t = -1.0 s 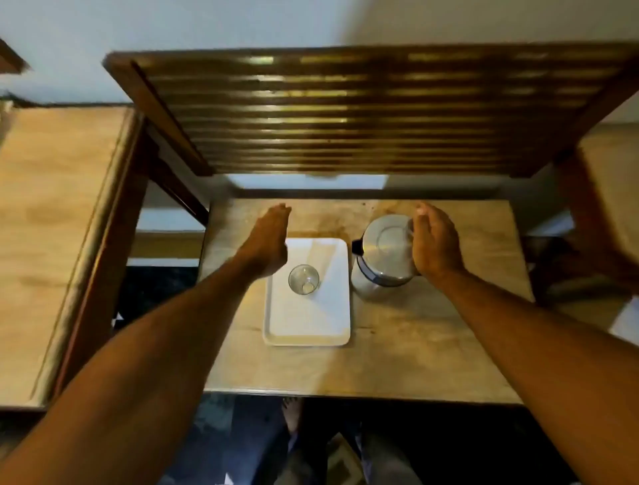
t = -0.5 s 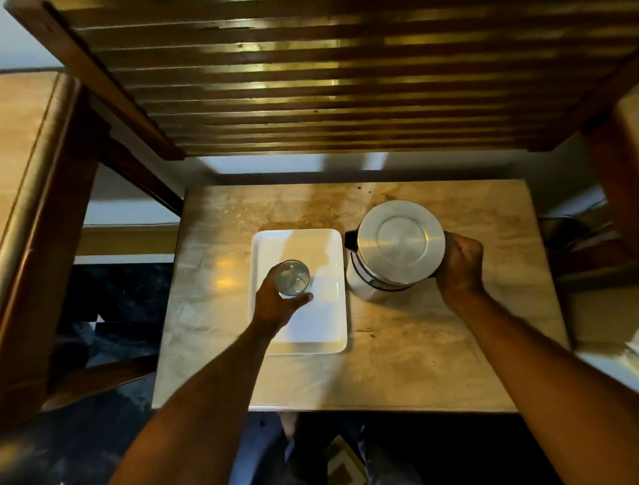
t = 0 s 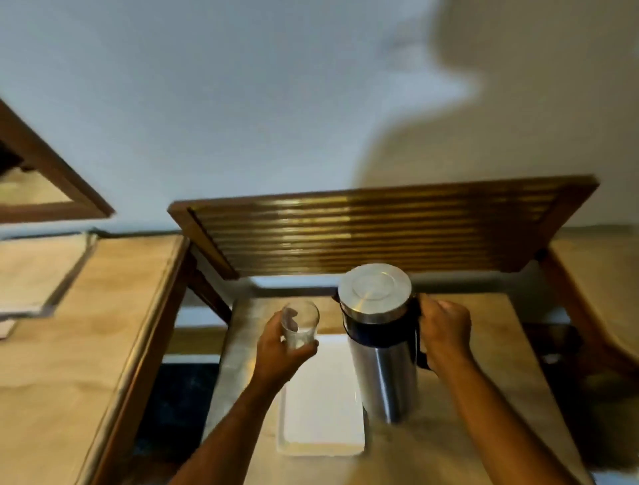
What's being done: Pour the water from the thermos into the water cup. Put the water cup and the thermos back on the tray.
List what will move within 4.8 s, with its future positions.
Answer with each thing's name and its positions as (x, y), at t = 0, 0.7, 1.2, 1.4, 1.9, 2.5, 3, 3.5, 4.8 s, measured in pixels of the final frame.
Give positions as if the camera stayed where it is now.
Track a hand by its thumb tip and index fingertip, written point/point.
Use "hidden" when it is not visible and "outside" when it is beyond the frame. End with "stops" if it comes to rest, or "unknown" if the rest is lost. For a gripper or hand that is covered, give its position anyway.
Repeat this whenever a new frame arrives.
clear drinking glass: (300, 327) (74, 83) (63, 38) (92, 33) (109, 38) (149, 79) (100, 48) (151, 70) (328, 374)
steel thermos with blue band: (380, 342) (346, 27) outside hidden hidden hidden hidden outside (397, 350)
left hand: (316, 346)/(300, 316) (194, 122)/(136, 62) (199, 98)/(145, 34) (211, 90)/(166, 36) (228, 93)/(189, 30) (252, 120)/(212, 45) (228, 92)/(188, 10) (249, 117)/(217, 40) (347, 389)/(327, 364)
right hand: (415, 298)/(416, 318) outside unknown

